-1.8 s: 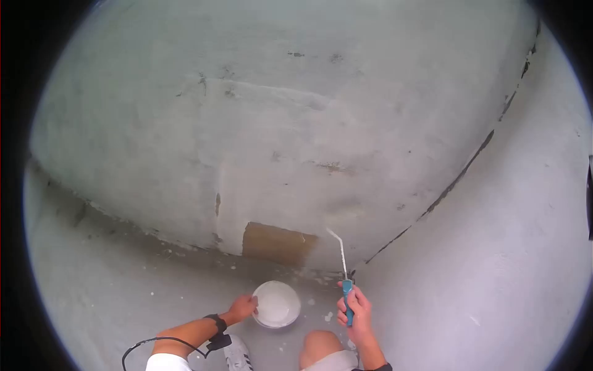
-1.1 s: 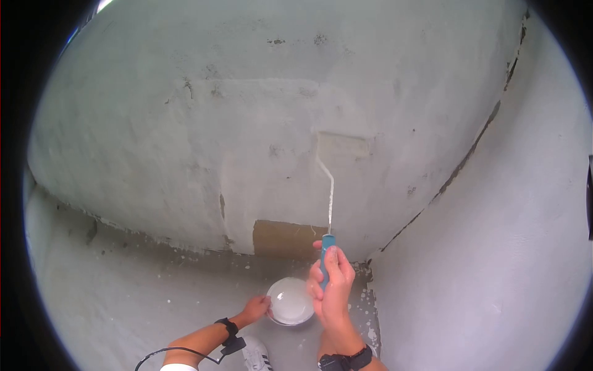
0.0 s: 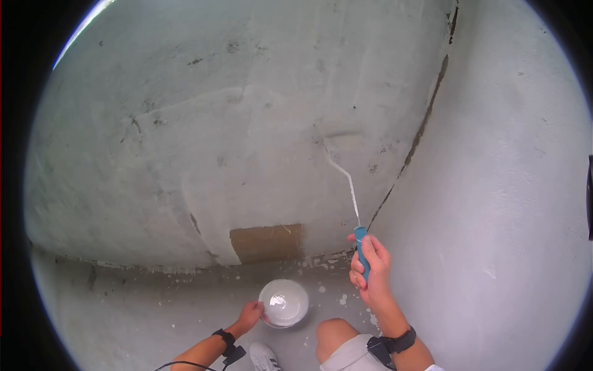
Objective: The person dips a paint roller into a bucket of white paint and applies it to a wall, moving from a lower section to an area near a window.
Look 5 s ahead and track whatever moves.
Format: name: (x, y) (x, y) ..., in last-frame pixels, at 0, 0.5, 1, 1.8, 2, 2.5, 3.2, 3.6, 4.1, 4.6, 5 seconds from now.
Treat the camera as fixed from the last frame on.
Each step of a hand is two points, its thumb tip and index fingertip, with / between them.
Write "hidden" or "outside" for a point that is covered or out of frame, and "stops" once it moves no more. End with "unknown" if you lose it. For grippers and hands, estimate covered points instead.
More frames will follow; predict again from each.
paint roller with blue handle: (354, 197) (347, 217) (349, 197) (341, 227) (328, 229) (315, 208) (374, 219) (375, 218) (375, 215) (372, 196) (361, 230)
right hand: (368, 238)/(352, 241) (358, 254)/(359, 246) (357, 234)/(354, 227) (353, 269)/(355, 256) (340, 263)/(338, 258) (326, 247)/(326, 240) (382, 255)/(379, 251) (386, 247)/(381, 247) (380, 246)/(376, 244) (372, 229)/(370, 227) (366, 257)/(365, 259)

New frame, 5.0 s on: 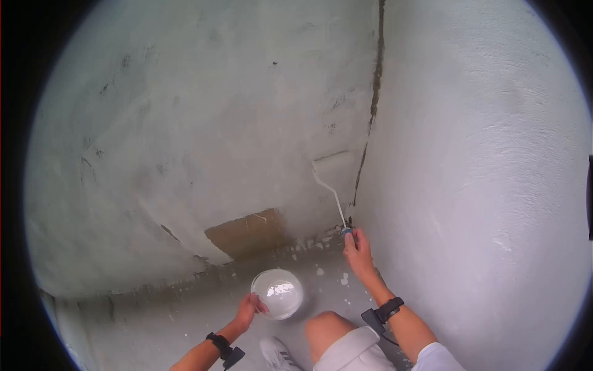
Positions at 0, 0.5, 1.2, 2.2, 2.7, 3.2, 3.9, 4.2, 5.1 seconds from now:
paint roller with blue handle: (338, 202) (353, 277) (315, 284) (233, 273) (188, 261) (214, 283) (209, 280) (184, 275) (167, 260)
white paint bucket: (277, 294) (278, 292) (277, 292) (221, 332) stops
left hand: (253, 293)/(261, 301) (252, 294)/(254, 302) (251, 301)/(256, 305) (201, 325)/(202, 331) (199, 329)/(200, 336) (199, 337)/(199, 343) (206, 342)/(207, 345) (206, 343)/(207, 347) (179, 299)/(194, 296)
right hand: (348, 233)/(349, 235) (365, 296)/(364, 301) (333, 305)/(334, 303) (254, 277)/(256, 268) (201, 271)/(193, 262) (228, 287)/(224, 279) (213, 293)/(216, 301) (189, 287)/(196, 299) (173, 285)/(182, 292)

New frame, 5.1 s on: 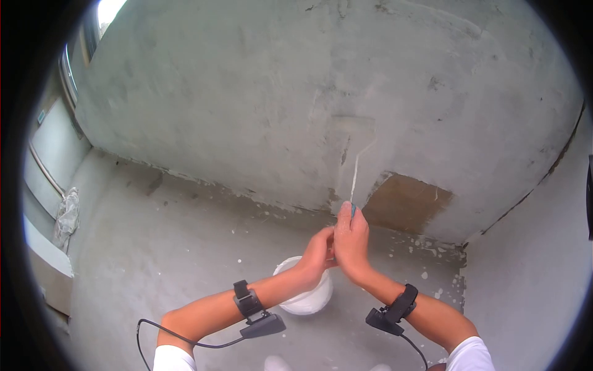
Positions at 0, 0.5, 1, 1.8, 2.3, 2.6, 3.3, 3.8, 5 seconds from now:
paint roller with blue handle: (356, 172) (338, 204) (337, 196) (328, 218) (327, 219) (324, 219) (326, 215) (337, 228) (335, 227)
left hand: (335, 225)/(349, 232) (327, 223)/(336, 234) (327, 221)/(336, 235) (326, 219)/(332, 229) (320, 226)/(328, 235) (316, 225)/(323, 233) (298, 243)/(296, 252) (322, 287)/(315, 296) (306, 268)/(295, 282)
right hand: (347, 204)/(341, 220) (328, 225)/(323, 236) (327, 222)/(321, 234) (322, 219)/(315, 226) (320, 224)/(312, 233) (317, 222)/(310, 228) (325, 221)/(319, 232) (338, 234)/(334, 244) (335, 230)/(332, 237)

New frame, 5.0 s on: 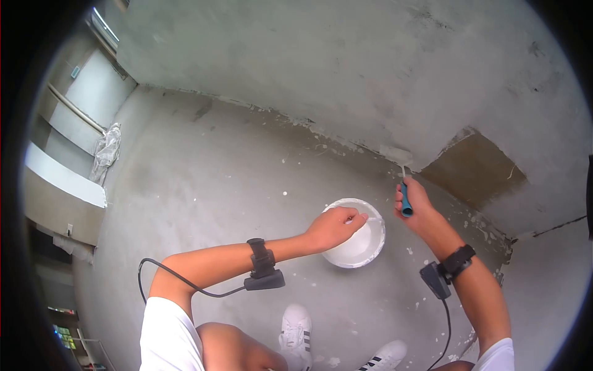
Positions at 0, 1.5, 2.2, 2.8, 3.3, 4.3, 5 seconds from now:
paint roller with blue handle: (404, 175) (427, 188) (468, 174) (447, 177) (424, 203) (460, 183) (445, 194)
left hand: (364, 216)/(348, 229) (367, 221)/(350, 235) (362, 224)/(345, 236) (368, 220)/(350, 234) (366, 219)/(348, 233) (364, 227)/(349, 240) (368, 225)/(353, 240)
right hand: (403, 179)/(398, 186) (422, 196)/(418, 200) (453, 191)/(449, 204) (422, 196)/(426, 204) (407, 222)/(412, 226) (437, 207)/(441, 216) (426, 216)/(426, 225)

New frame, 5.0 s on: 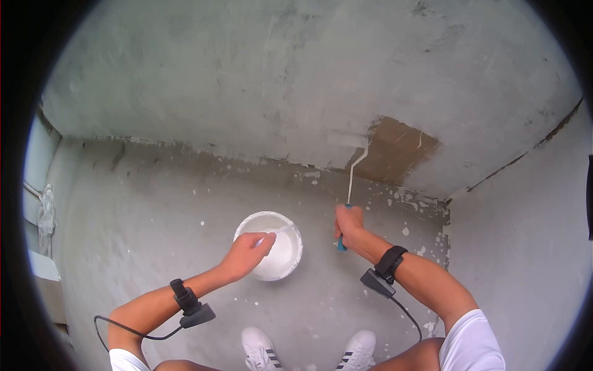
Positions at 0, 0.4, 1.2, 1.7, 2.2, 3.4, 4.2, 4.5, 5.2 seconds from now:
paint roller with blue handle: (351, 182) (348, 178) (373, 166) (349, 201) (344, 196) (348, 192) (454, 228) (470, 200) (478, 197)
right hand: (338, 208)/(340, 218) (335, 202)/(336, 212) (350, 194)/(354, 201) (339, 215)/(345, 220) (340, 205)/(335, 218) (346, 200)/(345, 213) (459, 256)/(448, 256) (478, 227)/(472, 224) (482, 220)/(477, 220)

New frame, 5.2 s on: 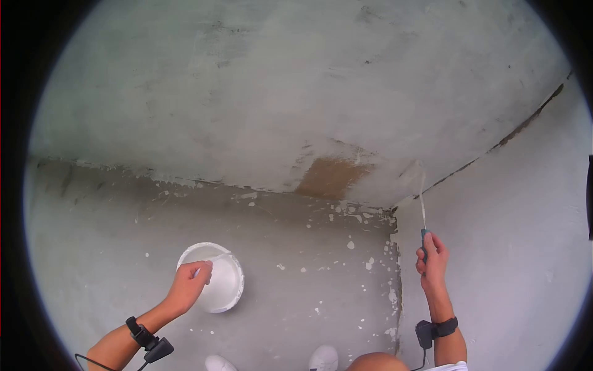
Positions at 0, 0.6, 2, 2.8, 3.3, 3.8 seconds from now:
paint roller with blue handle: (423, 210) (322, 231) (248, 304) (267, 296) (343, 244) (326, 198)
left hand: (209, 265)/(207, 282) (199, 259)/(195, 268) (185, 247)/(183, 248) stops
right hand: (428, 233)/(424, 232) (342, 266)/(339, 264) (288, 322)/(284, 308) (302, 322)/(291, 327) (365, 279)/(351, 277) (344, 226)/(338, 226)

